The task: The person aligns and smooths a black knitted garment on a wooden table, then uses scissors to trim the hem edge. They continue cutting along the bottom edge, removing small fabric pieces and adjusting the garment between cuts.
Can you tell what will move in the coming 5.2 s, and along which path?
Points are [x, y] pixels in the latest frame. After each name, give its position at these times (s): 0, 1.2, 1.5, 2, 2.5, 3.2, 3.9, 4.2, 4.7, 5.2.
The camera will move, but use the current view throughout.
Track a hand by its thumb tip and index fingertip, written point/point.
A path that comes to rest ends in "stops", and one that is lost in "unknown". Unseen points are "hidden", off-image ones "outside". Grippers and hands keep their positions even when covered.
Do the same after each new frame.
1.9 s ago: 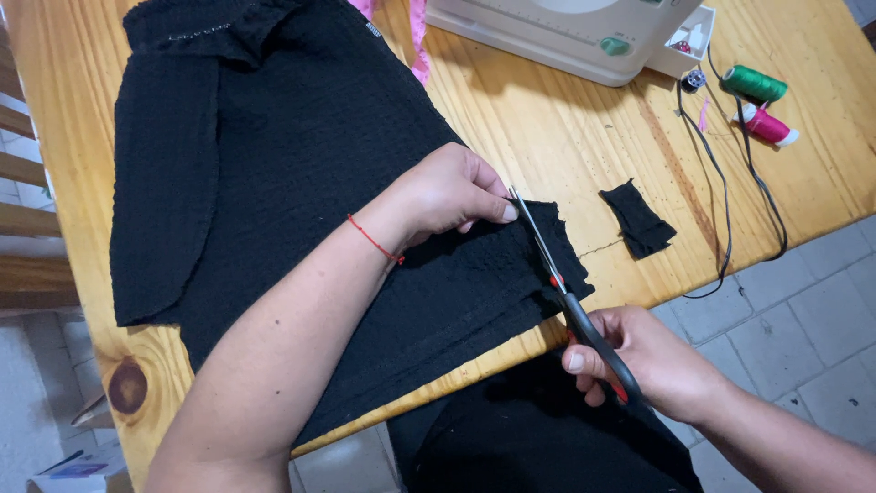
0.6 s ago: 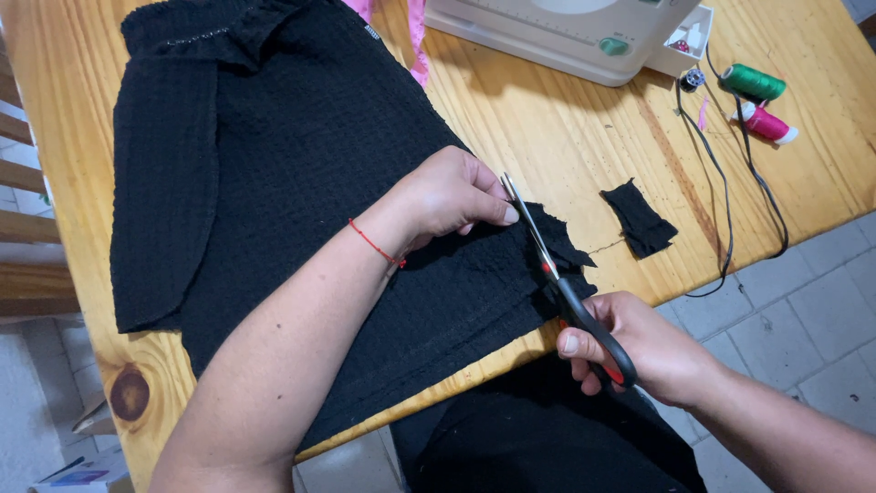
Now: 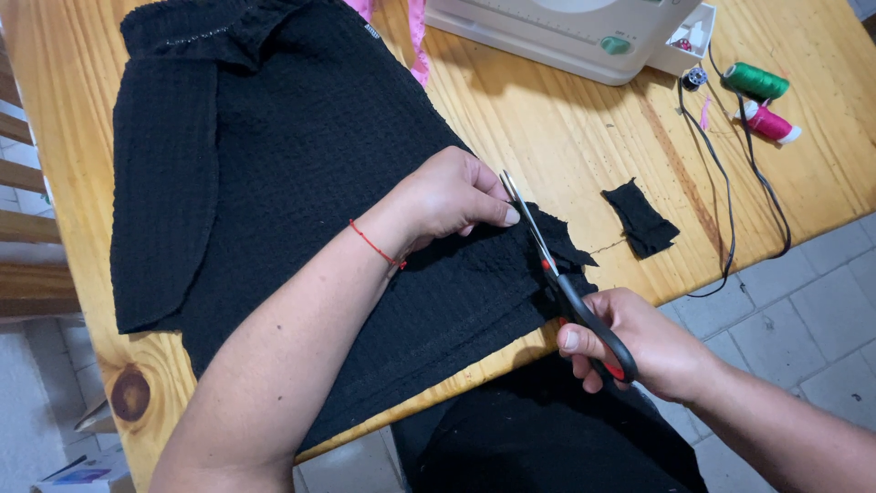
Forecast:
scissors with black and red handles: [560, 281] [559, 277] [559, 277] [567, 289] [564, 286] [564, 283] [605, 256] [788, 228] [811, 246] [813, 247]
long black fabric strip: hidden hidden hidden hidden hidden hidden [549, 235] [557, 241] [577, 215] [690, 232]
left hand: [516, 221]/[505, 218] [513, 220]/[512, 215] [513, 221]/[512, 216] [514, 221]/[508, 214] [513, 222]/[506, 217] [515, 224]/[503, 223] [513, 224]/[504, 219] [532, 208]/[485, 219] [623, 189]/[588, 193] [611, 154]/[605, 132]
right hand: [553, 334]/[582, 355] [551, 330]/[572, 351] [552, 329]/[572, 350] [566, 349]/[581, 368] [560, 343]/[593, 360] [559, 343]/[595, 348] [598, 308]/[590, 329] [740, 278]/[693, 275] [775, 292]/[721, 288] [756, 288]/[733, 286]

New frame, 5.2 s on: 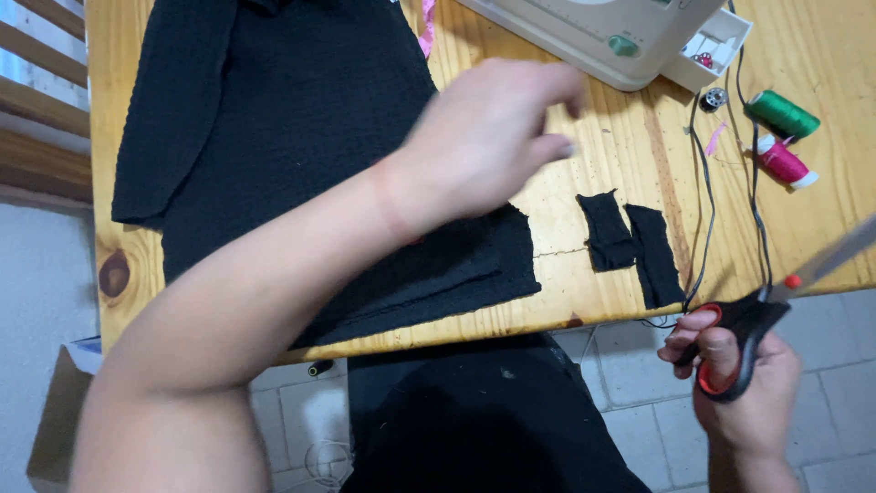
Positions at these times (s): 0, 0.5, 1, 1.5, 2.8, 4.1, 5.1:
scissors with black and red handles: [776, 296] [694, 204] [650, 195] [654, 187] stops
left hand: [573, 148]/[572, 125] [466, 184]/[484, 182] [474, 199]/[480, 206] [485, 198]/[484, 195] [488, 195]/[490, 192] [491, 205]/[499, 179] [493, 199]/[492, 187]
right hand: [708, 326]/[692, 320] [718, 268]/[740, 234] [697, 242]/[704, 207] [539, 262]/[544, 231] [510, 288]/[527, 221] [527, 224]/[533, 204] [532, 224]/[534, 214]

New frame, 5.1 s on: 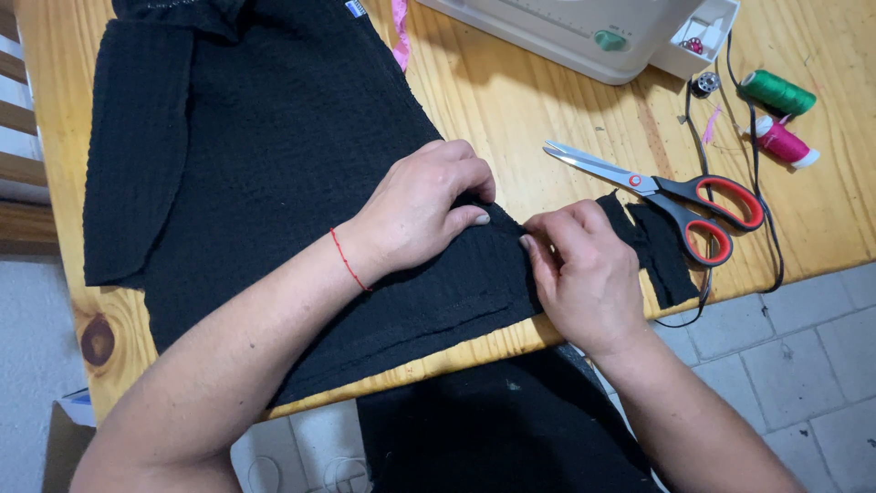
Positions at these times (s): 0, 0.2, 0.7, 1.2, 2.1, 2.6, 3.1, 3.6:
short black fabric scrap: [623, 226] [623, 226] [623, 226] [623, 226] [625, 234] [538, 225] [495, 201] [397, 136]
left hand: [487, 215]/[485, 203] [501, 231]/[498, 209] [515, 249]/[508, 228] [509, 268]/[504, 249] [525, 250]/[525, 221] [531, 240]/[544, 196] [494, 172]/[493, 161] [412, 87]/[404, 82]
right hand: [531, 236]/[531, 226] [533, 234]/[534, 216] [520, 252]/[529, 242] [535, 276]/[538, 265] [628, 263]/[631, 245] [561, 215]/[559, 210] [541, 208]/[544, 184] [536, 223]/[536, 204]

